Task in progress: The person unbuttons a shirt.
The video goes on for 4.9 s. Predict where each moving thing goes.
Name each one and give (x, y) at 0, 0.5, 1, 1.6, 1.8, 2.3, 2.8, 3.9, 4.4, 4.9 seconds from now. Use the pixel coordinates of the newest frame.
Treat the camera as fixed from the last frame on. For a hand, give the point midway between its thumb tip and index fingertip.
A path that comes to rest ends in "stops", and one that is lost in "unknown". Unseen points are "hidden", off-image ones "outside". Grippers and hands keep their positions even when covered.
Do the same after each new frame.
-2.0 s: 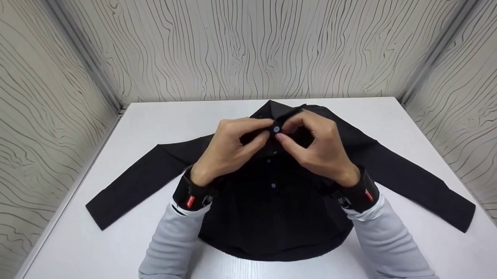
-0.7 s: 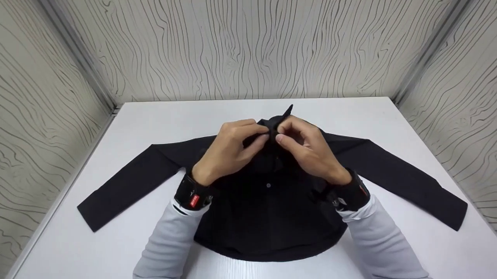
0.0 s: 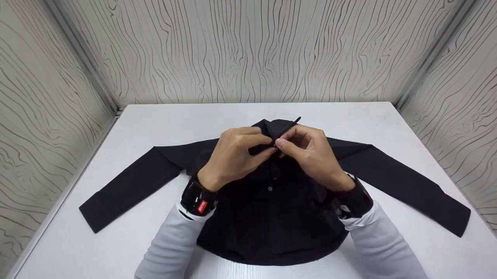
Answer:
left hand: (279, 153) (279, 149) (261, 149) (275, 157) (276, 157) (277, 153) (284, 155) (265, 157) (273, 159) (270, 152)
right hand: (283, 150) (286, 144) (294, 137) (296, 132) (284, 144) (284, 146) (284, 146) (293, 136) (302, 130) (302, 127)

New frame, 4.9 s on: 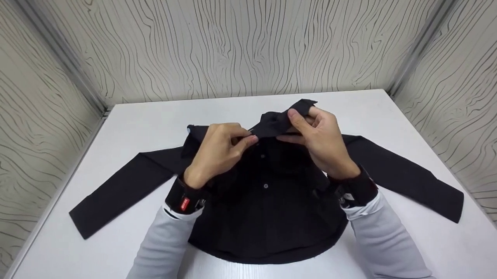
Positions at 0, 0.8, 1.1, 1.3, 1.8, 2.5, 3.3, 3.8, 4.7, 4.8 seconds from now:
left hand: (260, 148) (267, 150) (270, 147) (272, 150) (270, 153) (261, 156) (253, 152) (263, 145) (266, 144) (268, 146)
right hand: (293, 121) (273, 142) (274, 142) (274, 142) (274, 142) (278, 134) (293, 122) (272, 136) (270, 141) (270, 142)

